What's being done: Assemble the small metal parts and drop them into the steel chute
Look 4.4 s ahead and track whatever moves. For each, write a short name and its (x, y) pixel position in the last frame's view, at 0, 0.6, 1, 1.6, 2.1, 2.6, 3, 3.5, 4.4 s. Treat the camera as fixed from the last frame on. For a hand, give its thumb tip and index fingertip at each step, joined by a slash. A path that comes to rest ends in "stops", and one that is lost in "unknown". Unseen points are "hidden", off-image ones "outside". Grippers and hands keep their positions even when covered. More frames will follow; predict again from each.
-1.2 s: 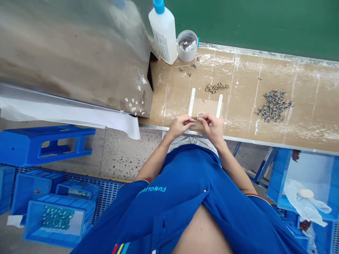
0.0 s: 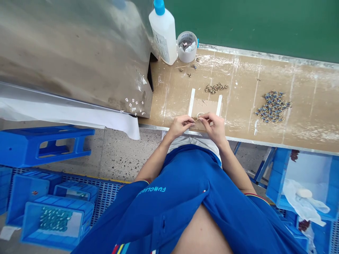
small blue and silver metal stud: (194, 122) (195, 123) (194, 122) (196, 122) (203, 122) (202, 121) (202, 121) (200, 128) (204, 123)
small gold metal cap: hidden hidden (213, 92) (215, 102) (208, 120) (205, 121) (204, 121) (201, 128) (206, 124)
left hand: (195, 124)/(195, 124) (194, 124)/(194, 125) (194, 123)/(193, 124) (197, 124)/(198, 123) (204, 124)/(202, 124) (204, 122)/(202, 123) (204, 123)/(201, 124) (198, 127)/(197, 132) (205, 123)/(202, 127)
right hand: (200, 117)/(198, 121) (208, 110)/(207, 105) (212, 94)/(211, 93) (215, 98)/(216, 102) (208, 119)/(205, 117) (206, 120)/(205, 119) (202, 122)/(203, 123) (200, 128)/(203, 132) (205, 124)/(207, 126)

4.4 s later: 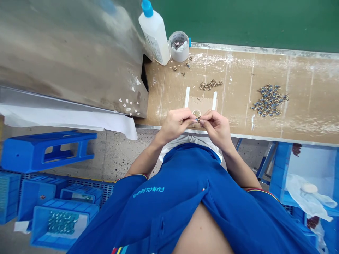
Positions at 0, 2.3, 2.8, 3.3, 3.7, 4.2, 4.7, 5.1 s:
small blue and silver metal stud: hidden hidden hidden hidden hidden hidden (207, 115) (190, 117)
right hand: (197, 120)/(200, 123) (277, 121)/(275, 118) (280, 123)/(277, 121) (278, 126)/(279, 122) (277, 126)/(279, 122) (281, 127)/(282, 124) (209, 113)/(210, 110) (199, 112)/(198, 114)

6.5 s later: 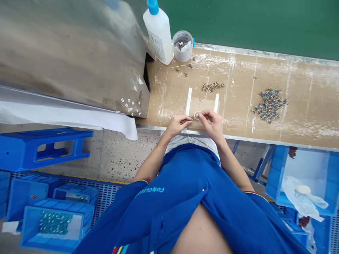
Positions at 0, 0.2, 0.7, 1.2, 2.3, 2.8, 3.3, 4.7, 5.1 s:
small blue and silver metal stud: (192, 121) (192, 121) (192, 120) (192, 120) (193, 118) (191, 119) (195, 117) (198, 124) (197, 128)
small gold metal cap: hidden hidden hidden hidden hidden (215, 89) (209, 105) (200, 123) (198, 127)
left hand: (192, 122)/(192, 122) (192, 122)/(192, 122) (192, 122)/(193, 122) (192, 122)/(193, 122) (191, 121)/(192, 121) (190, 121)/(189, 121) (194, 120)/(195, 119) (199, 121)/(195, 126) (194, 125)/(193, 132)
right hand: (198, 114)/(198, 117) (197, 115)/(198, 118) (196, 115)/(197, 118) (198, 114)/(199, 117) (208, 88)/(210, 87) (214, 92)/(211, 93) (208, 105)/(209, 105) (199, 124)/(200, 126) (199, 127)/(201, 133)

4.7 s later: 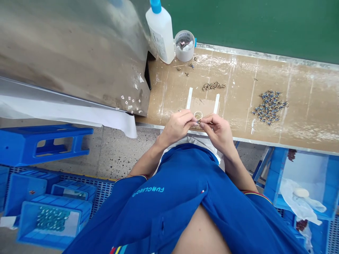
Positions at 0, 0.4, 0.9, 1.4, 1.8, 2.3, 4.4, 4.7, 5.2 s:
small blue and silver metal stud: (197, 123) (196, 127) (202, 123) (203, 126) (205, 122) (205, 127) hidden hidden hidden
small gold metal cap: (199, 123) (198, 127) (204, 122) (204, 126) (207, 122) (206, 127) hidden hidden hidden
left hand: (198, 121)/(194, 125) (193, 125)/(192, 131) (203, 124)/(202, 124) (202, 124)/(197, 129) (205, 124)/(202, 124) (204, 127)/(200, 133) unknown
right hand: (198, 123)/(200, 125) (198, 127)/(200, 132) (203, 123)/(204, 125) (204, 127)/(206, 130) (208, 123)/(207, 126) (207, 127)/(208, 133) (259, 118)/(257, 119) (259, 119)/(258, 119) (262, 119)/(261, 121)

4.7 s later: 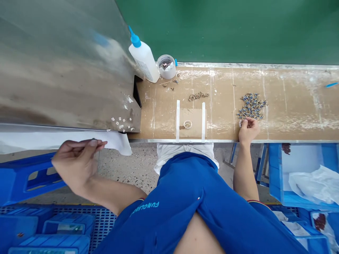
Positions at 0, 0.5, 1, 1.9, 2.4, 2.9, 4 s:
small blue and silver metal stud: hidden hidden (197, 126) (184, 132) stops
left hand: (99, 141)/(90, 145) (179, 135)/(180, 135) (185, 135)/(184, 134) stops
right hand: (245, 120)/(244, 120) (247, 120)/(247, 121) (197, 124)/(197, 122) (188, 125)/(187, 127) (189, 126)/(189, 128) (187, 128)/(186, 131) (189, 127)/(189, 130)

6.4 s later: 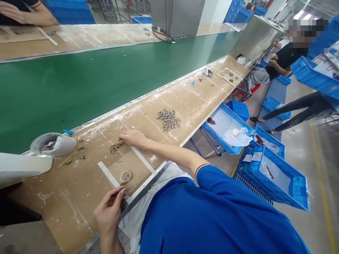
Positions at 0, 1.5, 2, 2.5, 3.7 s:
small gold metal cap: hidden (142, 152) (125, 179) (125, 183) (124, 183)
left hand: (124, 191)/(120, 189) (120, 188)/(121, 189) (127, 182)/(129, 183) (128, 181)/(130, 186) (121, 187)/(124, 187)
right hand: (110, 135)/(114, 133) (141, 152)/(143, 151) (121, 180)/(126, 177) (121, 186)/(129, 179) (122, 186)/(126, 185)

